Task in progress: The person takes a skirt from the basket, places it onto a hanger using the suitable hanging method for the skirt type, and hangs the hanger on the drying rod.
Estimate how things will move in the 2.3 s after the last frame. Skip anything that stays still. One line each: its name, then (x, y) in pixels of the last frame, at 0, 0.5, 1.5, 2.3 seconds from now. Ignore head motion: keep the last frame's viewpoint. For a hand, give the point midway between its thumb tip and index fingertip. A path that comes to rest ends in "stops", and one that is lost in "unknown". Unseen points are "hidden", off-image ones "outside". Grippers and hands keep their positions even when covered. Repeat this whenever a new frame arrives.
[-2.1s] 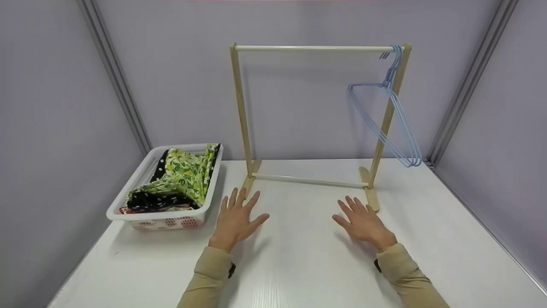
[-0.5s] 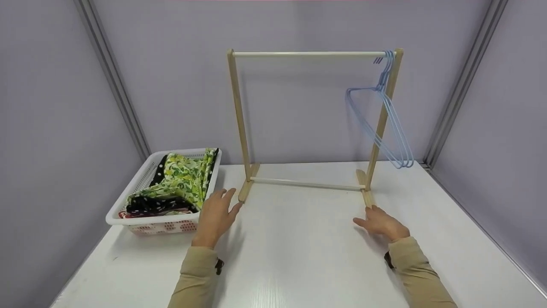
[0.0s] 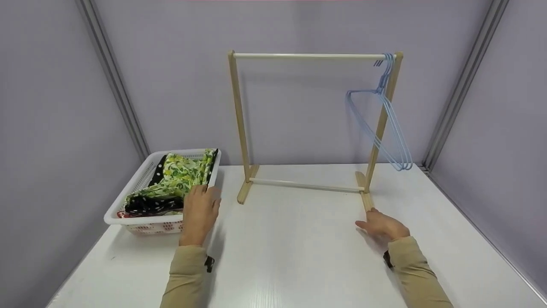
left hand: (216, 194) (191, 187) (173, 187) (172, 195)
right hand: (361, 221) (368, 215) (367, 203) (365, 203)

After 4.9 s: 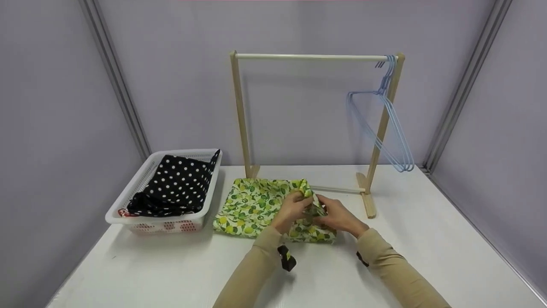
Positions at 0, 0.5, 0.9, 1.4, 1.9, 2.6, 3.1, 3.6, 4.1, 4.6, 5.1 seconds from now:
green and yellow lemon-print skirt: (267, 209) (286, 215) (287, 218) (295, 217) (295, 214) (302, 207) (300, 197) (303, 199) (301, 202) (302, 198) (309, 195)
left hand: (311, 197) (282, 196) (288, 198) (297, 211) (254, 212) (255, 211) (258, 199) (260, 201) (253, 218) (257, 202) (261, 196)
right hand: (311, 206) (325, 206) (323, 201) (333, 207) (337, 203) (343, 193) (340, 188) (346, 198) (348, 213) (350, 209) (353, 209)

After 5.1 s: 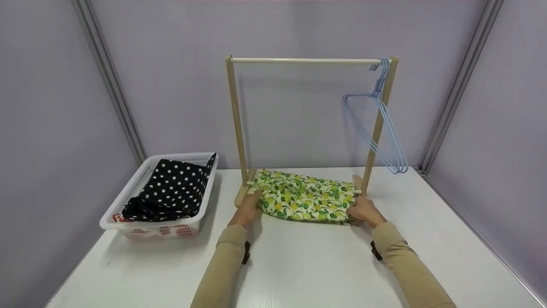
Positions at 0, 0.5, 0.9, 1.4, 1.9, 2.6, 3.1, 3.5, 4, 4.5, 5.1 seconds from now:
green and yellow lemon-print skirt: (305, 198) (298, 193) (297, 198) (294, 213) (293, 213) (297, 207) (294, 207) (296, 215) stops
left hand: (258, 199) (254, 193) (249, 198) (248, 222) (250, 225) (252, 212) (251, 213) (254, 235) (270, 234) (281, 237) (282, 240)
right hand: (349, 212) (341, 203) (344, 208) (341, 222) (339, 225) (341, 221) (347, 225) (341, 222) (333, 227) stops

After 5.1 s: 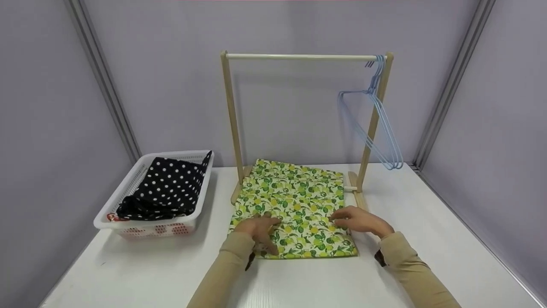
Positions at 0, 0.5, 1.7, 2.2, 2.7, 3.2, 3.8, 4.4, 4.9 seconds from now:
light blue wire hanger: (368, 123) (368, 123) (368, 123) (369, 122) (365, 122) (357, 117) (359, 113) (338, 133) (342, 154)
right hand: (331, 220) (342, 191) (384, 134) (386, 132) (387, 130) (385, 125) (380, 124) (364, 145) (349, 170)

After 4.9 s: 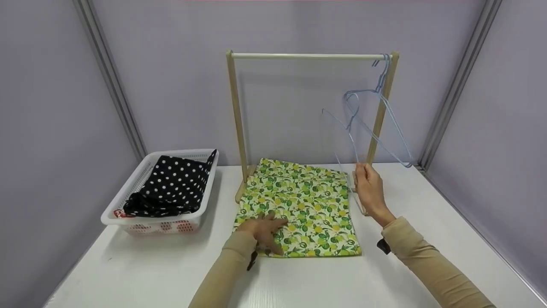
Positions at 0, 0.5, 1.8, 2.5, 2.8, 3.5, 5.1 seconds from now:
green and yellow lemon-print skirt: (297, 209) (297, 209) (297, 209) (297, 209) (296, 207) (294, 204) (284, 193)
light blue wire hanger: (346, 153) (342, 183) (358, 200) (360, 203) (357, 203) (362, 198) (348, 196)
right hand: (354, 170) (343, 190) (358, 182) (356, 184) (349, 186) (362, 177) (349, 174)

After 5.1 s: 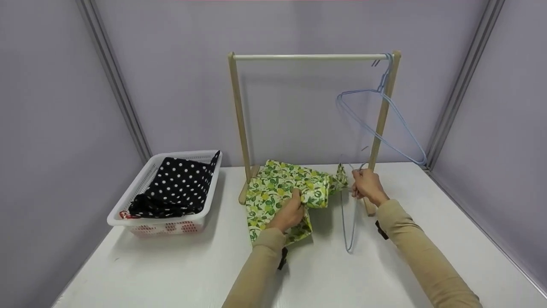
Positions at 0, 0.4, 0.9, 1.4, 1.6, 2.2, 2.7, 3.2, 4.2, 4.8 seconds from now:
green and yellow lemon-print skirt: (286, 195) (294, 200) (296, 206) stops
light blue wire hanger: (350, 198) (350, 197) (343, 196) (338, 196) (337, 196) (337, 195) (329, 195) (328, 195) (316, 197) (289, 192)
left hand: (301, 201) (316, 212) (329, 233) (337, 243) (336, 244) (334, 244) (330, 237) (329, 204) (319, 180) (291, 174)
right hand: (351, 176) (347, 174) (340, 176) (335, 174) (334, 181) (337, 191) (331, 197) (332, 210) (330, 216) (330, 216)

